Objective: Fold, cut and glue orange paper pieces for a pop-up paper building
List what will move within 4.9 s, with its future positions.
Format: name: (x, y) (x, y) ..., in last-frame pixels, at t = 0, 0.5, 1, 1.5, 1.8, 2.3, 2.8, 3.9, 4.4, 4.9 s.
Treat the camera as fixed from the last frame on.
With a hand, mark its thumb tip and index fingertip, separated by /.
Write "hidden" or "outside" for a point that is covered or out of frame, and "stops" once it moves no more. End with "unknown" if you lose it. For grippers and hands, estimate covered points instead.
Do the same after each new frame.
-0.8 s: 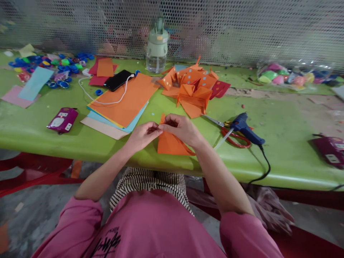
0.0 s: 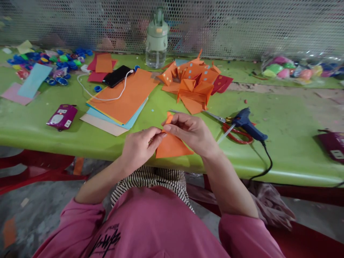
folded orange paper: (172, 144) (170, 146) (174, 147) (173, 147) (172, 148) (174, 148) (156, 132) (136, 141) (133, 147) (132, 144)
left hand: (163, 133)/(161, 136) (164, 138)/(161, 139) (162, 135)/(160, 142) (163, 137)/(162, 140) (164, 138)/(165, 139) (166, 138)/(165, 140) (139, 118)/(139, 123) (117, 133)/(111, 132) unknown
right hand: (163, 126)/(168, 131) (165, 131)/(168, 130) (168, 129)/(166, 126) (169, 126)/(166, 128) (167, 127)/(168, 131) (167, 126)/(168, 132) (164, 148)/(170, 129) (180, 158)/(188, 154) (168, 162)/(173, 153) (170, 158)/(173, 155)

